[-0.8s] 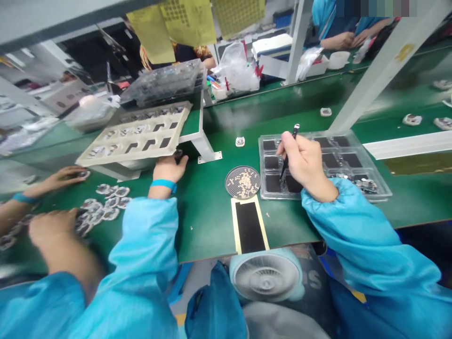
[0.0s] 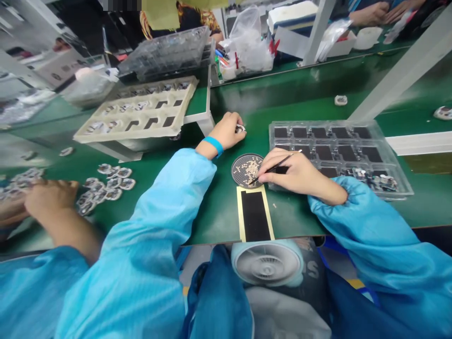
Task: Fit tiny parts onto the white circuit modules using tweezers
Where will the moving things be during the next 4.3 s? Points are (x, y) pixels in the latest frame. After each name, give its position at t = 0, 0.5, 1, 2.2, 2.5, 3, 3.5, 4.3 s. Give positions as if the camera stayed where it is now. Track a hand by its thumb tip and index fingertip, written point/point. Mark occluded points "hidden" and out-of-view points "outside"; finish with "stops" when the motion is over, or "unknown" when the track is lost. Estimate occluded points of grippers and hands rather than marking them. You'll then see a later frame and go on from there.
black tweezers: (281, 162) (261, 176) (267, 170) (273, 171) (273, 170) (274, 166) (283, 153) (360, 164)
white circuit module: (240, 129) (225, 176) (230, 176) (233, 177) (233, 176) (234, 174) (234, 169) (236, 180)
left hand: (244, 135)/(242, 126) (242, 165)/(237, 167) (243, 168)/(241, 167) (244, 175)/(242, 170) (243, 176)/(242, 169) (243, 176)/(244, 166) (243, 173)/(240, 158) (240, 175)/(248, 168)
right hand: (259, 179)/(259, 177) (249, 188)/(249, 185) (252, 182)/(251, 182) (256, 174)/(255, 174) (256, 174)/(255, 173) (256, 173)/(257, 171) (280, 150)/(277, 162) (354, 175)/(367, 173)

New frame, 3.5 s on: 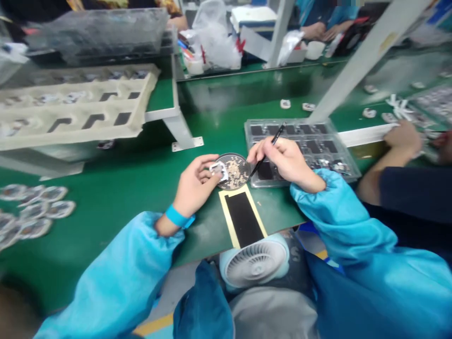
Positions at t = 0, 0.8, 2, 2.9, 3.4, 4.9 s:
black tweezers: (267, 151) (325, 156) hidden (240, 166) (240, 162) (244, 157)
white circuit module: (218, 171) (216, 192) (249, 188) (189, 174) (198, 170) (199, 173)
left hand: (226, 175)/(221, 159) (224, 177)/(231, 169) (226, 179)/(230, 168) (210, 161)/(219, 162) (228, 178)/(224, 158) (227, 176)/(224, 157)
right hand: (265, 147)/(261, 160) (322, 166)/(331, 164) unknown

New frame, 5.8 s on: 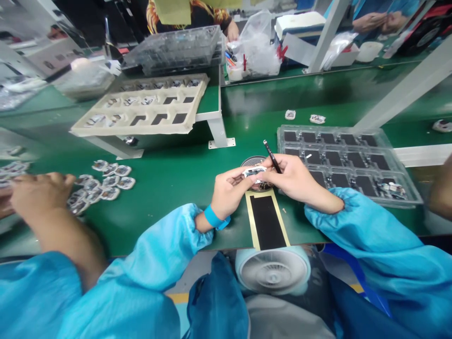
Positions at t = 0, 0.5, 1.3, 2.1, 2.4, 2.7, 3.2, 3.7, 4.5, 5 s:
black tweezers: (273, 157) (274, 156) (272, 171) (271, 160) (318, 147) (287, 158) (283, 164) (271, 177) (283, 170) (283, 165)
white circuit module: (254, 172) (252, 170) (252, 174) (205, 146) (189, 136) (176, 136) stops
white circuit module: (290, 115) (290, 115) (290, 115) (290, 115) (290, 115) (290, 115) (278, 117) (244, 172) (241, 171) (244, 168)
small circuit board: (254, 172) (252, 170) (253, 174) (205, 146) (190, 136) hidden hidden hidden hidden hidden
left hand: (261, 176)/(261, 170) (258, 173)/(257, 167) (252, 177)/(258, 170) (202, 143)/(204, 150) (210, 140)/(209, 148) (268, 131)/(270, 121) (271, 130)/(259, 122) (250, 164)/(250, 164) (248, 167)/(248, 165) (250, 178)/(248, 163)
right hand: (253, 178)/(259, 174) (253, 176)/(257, 171) (260, 176)/(259, 173) (269, 163)/(264, 162) (309, 135)/(297, 155) (279, 160)/(279, 163) (273, 171)/(273, 168) (261, 189)/(260, 186) (265, 184)/(264, 180) (269, 171)/(268, 168)

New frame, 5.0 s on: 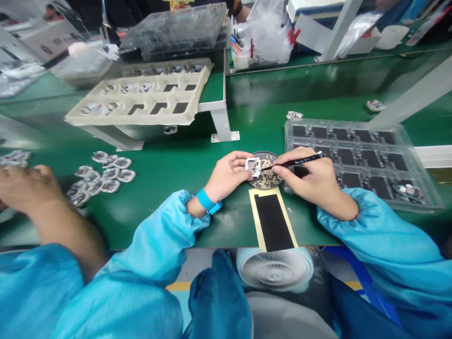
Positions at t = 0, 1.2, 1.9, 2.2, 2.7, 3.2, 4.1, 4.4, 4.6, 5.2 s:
black tweezers: (292, 162) (415, 166) (396, 165) (405, 159) (236, 176) (275, 146) (287, 144) (279, 153) (279, 152) (280, 148)
white circuit module: (253, 167) (260, 179) (260, 184) (259, 183) (224, 145) (239, 162) (244, 160) (250, 162) stops
small circuit board: hidden hidden hidden hidden (232, 192) (254, 161) (255, 159) (253, 165) (255, 164) (255, 161)
small circuit board: hidden hidden hidden hidden (238, 196) (231, 190) (231, 190) hidden hidden hidden
left hand: (255, 175)/(253, 159) (270, 178)/(260, 169) (272, 183)/(261, 172) (270, 180)/(261, 170) (231, 141)/(229, 138) (246, 152)/(247, 153) (251, 163)/(250, 148) (255, 171)/(253, 147) stops
right hand: (277, 169)/(276, 165) (408, 179)/(414, 180) (385, 174)/(392, 167) (408, 186)/(420, 175) (231, 190)/(236, 187) (256, 160)/(255, 156) (264, 158)/(267, 161) (257, 165)/(260, 167) (258, 165)/(261, 168) (261, 160)/(268, 168)

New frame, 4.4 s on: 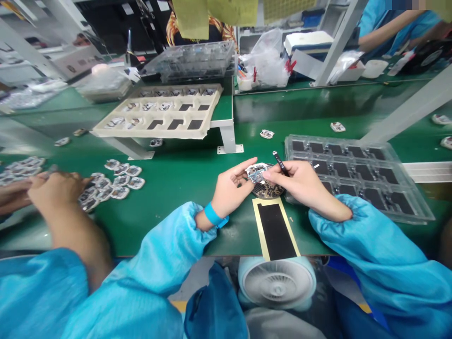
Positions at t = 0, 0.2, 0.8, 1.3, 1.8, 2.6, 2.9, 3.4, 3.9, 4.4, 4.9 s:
white circuit module: (256, 172) (257, 173) (259, 171) (260, 171) (259, 170) (263, 172) (263, 170) (268, 173) (266, 171) (261, 179) (259, 179)
left hand: (260, 180)/(257, 159) (259, 182)/(257, 160) (262, 181)/(256, 160) (261, 180)/(257, 159) (261, 180)/(256, 159) (261, 181)/(260, 163) (263, 181)/(258, 162) (264, 178)/(263, 165) (262, 173)/(260, 167) (256, 180)/(260, 174) (255, 180)/(260, 173)
right hand: (262, 175)/(264, 177) (263, 176)/(265, 178) (265, 171)/(271, 179) (265, 172)/(270, 177) (264, 169)/(269, 175) (264, 171)/(269, 178) (261, 176)/(264, 164) (261, 179)/(264, 175) (258, 176)/(265, 177) (269, 166)/(270, 169) (267, 175)/(266, 173)

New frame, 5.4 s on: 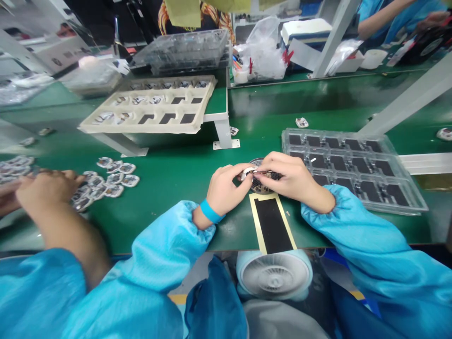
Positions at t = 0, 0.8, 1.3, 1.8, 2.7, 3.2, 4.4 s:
black tweezers: (268, 173) (263, 170) (295, 147) (280, 171) (278, 175) (290, 165) (377, 134)
white circuit module: (249, 173) (251, 177) (191, 135) (189, 136) (180, 136) stops
white circuit module: (233, 131) (233, 131) hidden hidden (251, 171) (253, 172) (256, 173)
left hand: (250, 176)/(255, 168) (254, 172)/(253, 174) (200, 132)/(197, 134) unknown
right hand: (259, 177)/(253, 173) (258, 174)/(259, 172) (285, 148)/(283, 161) (269, 183)/(268, 180) (265, 187)/(266, 185) (273, 175)/(273, 171) (359, 132)/(350, 147)

